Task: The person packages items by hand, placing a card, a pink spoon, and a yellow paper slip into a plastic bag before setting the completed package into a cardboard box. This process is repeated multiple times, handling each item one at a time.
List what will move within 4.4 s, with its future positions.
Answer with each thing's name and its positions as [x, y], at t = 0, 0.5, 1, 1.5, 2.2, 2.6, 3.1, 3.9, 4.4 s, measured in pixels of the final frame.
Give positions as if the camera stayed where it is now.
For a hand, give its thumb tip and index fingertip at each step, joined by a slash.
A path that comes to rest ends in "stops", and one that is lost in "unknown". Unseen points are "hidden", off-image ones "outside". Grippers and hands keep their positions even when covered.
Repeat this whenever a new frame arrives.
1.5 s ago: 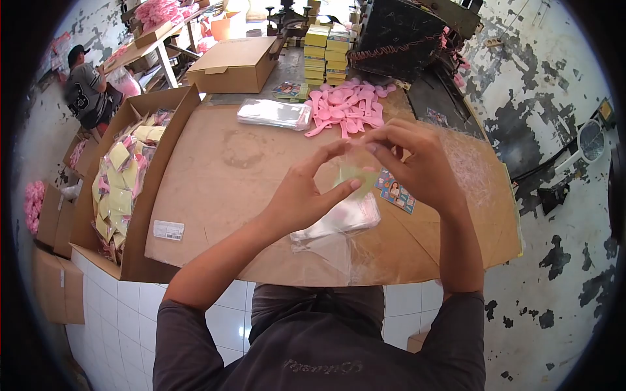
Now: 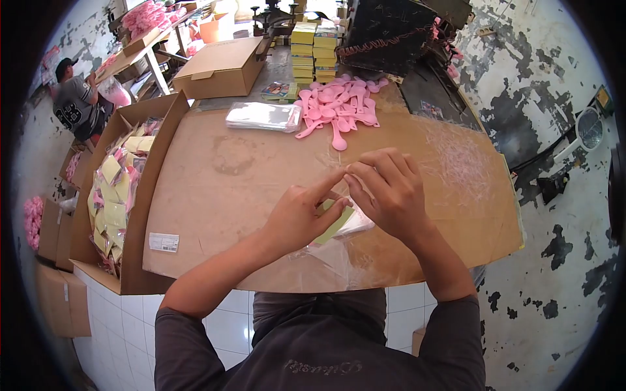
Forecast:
pink plastic spoon: hidden [316, 204] [324, 204] [335, 205] [339, 204] [337, 205] [337, 193] hidden hidden
blue picture card with yellow back: [333, 221] [314, 201] [322, 203] [332, 204] [335, 204] [334, 204] [333, 191] hidden hidden
clear plastic bag: [333, 217] [317, 194] [323, 196] [332, 191] [335, 204] [334, 204] [333, 191] hidden hidden
blue picture card with yellow back: [406, 185] [406, 185] [406, 185] [406, 185] [406, 185] [406, 185] [406, 185] [390, 184] [386, 169]
clear plastic bag: hidden hidden hidden hidden hidden hidden hidden [344, 214] [323, 188]
left hand: [344, 204]/[346, 166] [317, 180]/[318, 166] [318, 173]/[321, 167] [320, 182]/[323, 179] [316, 183]/[323, 179] [320, 182]/[322, 176] [319, 186]/[319, 174] [344, 244]/[352, 228] [321, 179]/[319, 172]
right hand: [353, 179]/[358, 171] [462, 163]/[459, 153] [359, 190]/[355, 170] [347, 182]/[342, 177] [357, 188]/[347, 182] [352, 191]/[345, 180] [352, 190]/[345, 169] [397, 184]/[401, 171] [396, 172]/[396, 164]

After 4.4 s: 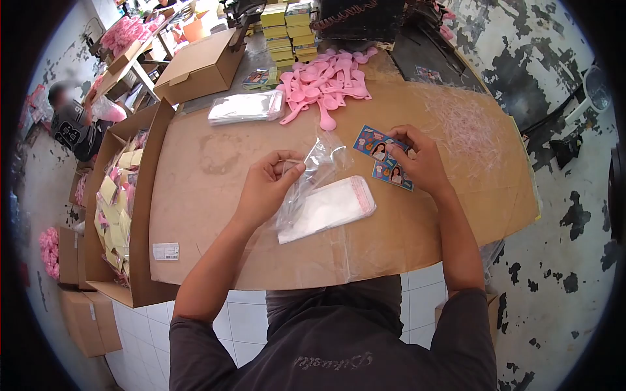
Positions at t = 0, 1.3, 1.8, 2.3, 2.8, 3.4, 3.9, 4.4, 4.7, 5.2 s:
blue picture card with yellow back: [379, 146] [345, 153] [321, 172] [306, 190] [303, 189] [300, 188] [307, 198] [309, 214] [306, 210] [305, 215]
clear plastic bag: [309, 176] [296, 215] [299, 224] [297, 221] [294, 220] [292, 224] [292, 228] [298, 229] [293, 225] [318, 176]
pink plastic spoon: hidden hidden hidden hidden hidden hidden [340, 141] [330, 163] [305, 212] [307, 209]
bunch of pink plastic spoons: [322, 87] [322, 87] [322, 87] [316, 87] [322, 95] [339, 138] [299, 132] stops
left hand: [305, 167]/[303, 159] [308, 174]/[311, 176] [315, 179]/[318, 176] [310, 177]/[312, 171] [309, 179]/[309, 171] [299, 170]/[303, 163] [312, 179]/[317, 169] [314, 183]/[320, 177] [310, 178]/[320, 173] [307, 189]/[307, 156]
right hand: [390, 148]/[390, 138] [356, 150]/[352, 133] [339, 165]/[334, 145] [312, 99]/[310, 85] [307, 103]/[300, 86] [322, 149]/[304, 144] [343, 127]/[343, 101] [338, 156]/[340, 127] [331, 168]/[322, 154] [341, 161]/[339, 154]

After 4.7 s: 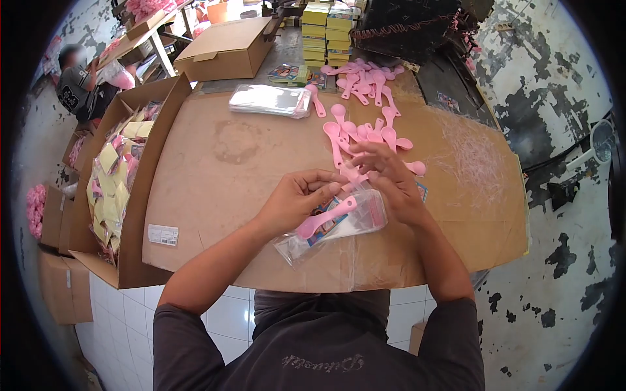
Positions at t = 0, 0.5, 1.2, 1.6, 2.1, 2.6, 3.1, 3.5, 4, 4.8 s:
blue picture card with yellow back: [328, 217] [330, 222] [335, 232] [328, 226] [330, 231] [331, 227] [338, 214] [345, 208] stops
clear plastic bag: [311, 230] [356, 187] [335, 222] [329, 219] [331, 224] [333, 217] [339, 206] [346, 202] [349, 209] [349, 208]
pink plastic spoon: [326, 218] [331, 216] [342, 212] [341, 210] [339, 208] [338, 206] [343, 208] [346, 209] stops
left hand: [337, 186]/[345, 182] [339, 197]/[344, 165] [340, 196]/[348, 183] [334, 185]/[345, 175] [336, 196]/[340, 183] [333, 184]/[340, 177] [333, 181]/[338, 178] [334, 179]/[338, 172] [326, 188]/[336, 180] [332, 185]/[335, 171]
right hand: [361, 180]/[355, 164] [386, 178]/[385, 171] [348, 186]/[344, 169] [351, 175]/[351, 165] [356, 154]/[361, 146] [496, 168]/[495, 149] [362, 200]/[354, 182] [360, 186]/[353, 178] [367, 186]/[359, 177] [364, 190]/[357, 172]

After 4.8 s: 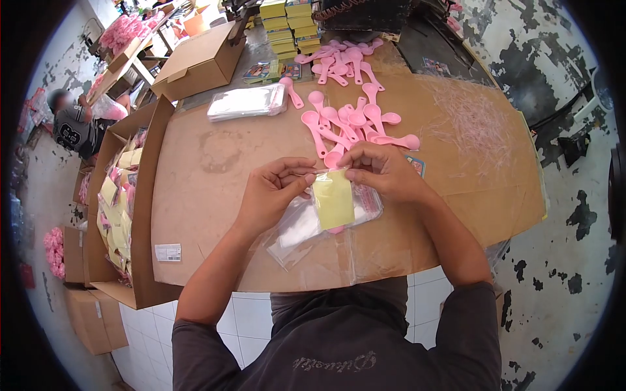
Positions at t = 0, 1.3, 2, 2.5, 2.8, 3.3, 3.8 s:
blue picture card with yellow back: [417, 167] [400, 167] [359, 204] [350, 210] [356, 185] [351, 173] [314, 186]
clear plastic bag: hidden [318, 214] [307, 212] [285, 205] [296, 213] [295, 224] [297, 220]
left hand: [311, 178]/[313, 162] [317, 201]/[314, 184] [309, 194]/[309, 177] [295, 190]/[298, 157] [310, 188]/[309, 161] [316, 190]/[311, 158] [312, 186]/[306, 152]
right hand: [347, 177]/[337, 160] [408, 170]/[412, 152] [363, 200]/[357, 197] [361, 196]/[359, 191] [366, 174]/[365, 166] [366, 161]/[363, 154] [334, 174]/[331, 161]

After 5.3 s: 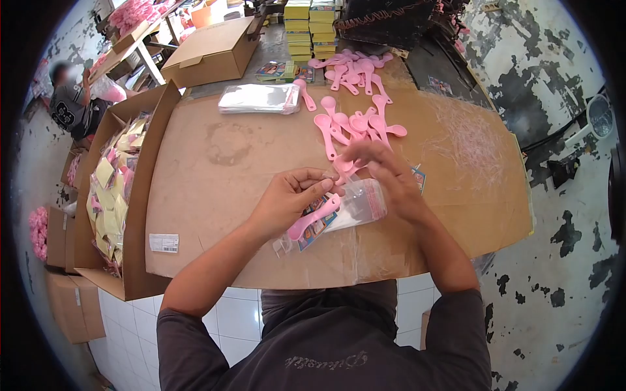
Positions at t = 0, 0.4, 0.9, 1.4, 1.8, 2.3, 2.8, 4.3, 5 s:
blue picture card with yellow back: [317, 221] [351, 218] [318, 246] [320, 242] [320, 220] [337, 215] [342, 202] [355, 197] [88, 175]
clear plastic bag: [306, 225] [347, 211] [319, 236] [319, 235] [324, 209] [339, 206] [342, 198] [355, 197] [88, 175]
pink plastic spoon: [313, 217] [364, 198] [344, 222] [326, 243] [331, 230] hidden hidden [342, 204] hidden
left hand: [329, 184]/[337, 180] [328, 186]/[335, 159] [333, 189]/[339, 163] [331, 196]/[334, 168] [323, 179]/[329, 160] [325, 178]/[326, 159] [325, 175]/[329, 164] [326, 175]/[330, 157] outside
right hand: [363, 172]/[349, 155] [377, 182]/[376, 178] [351, 172]/[353, 161] [345, 167]/[344, 160] [457, 153]/[453, 150] [426, 160]/[425, 140] [356, 181]/[347, 166] [361, 197]/[351, 172] [361, 194]/[352, 180]

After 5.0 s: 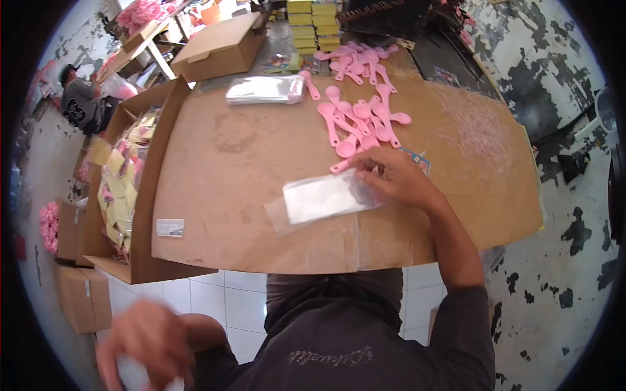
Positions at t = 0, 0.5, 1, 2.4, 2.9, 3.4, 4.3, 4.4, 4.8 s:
clear plastic bag: [331, 194] [332, 195] [331, 194] [320, 198] [314, 195] [316, 195] [317, 192] [318, 189] [316, 195]
blue picture card with yellow back: [418, 161] [418, 161] [418, 161] [408, 159] [375, 147] [346, 159] [326, 179] [326, 177] [324, 187]
pink plastic spoon: hidden hidden hidden hidden hidden hidden [366, 121] [364, 143] [362, 153]
right hand: [361, 178]/[352, 164] [362, 188]/[359, 174] [358, 190]/[359, 183] [416, 153]/[419, 146] [379, 139]/[378, 131] [370, 145]/[369, 132] [396, 117]/[392, 113] [394, 128]/[388, 125] [389, 135]/[383, 130]

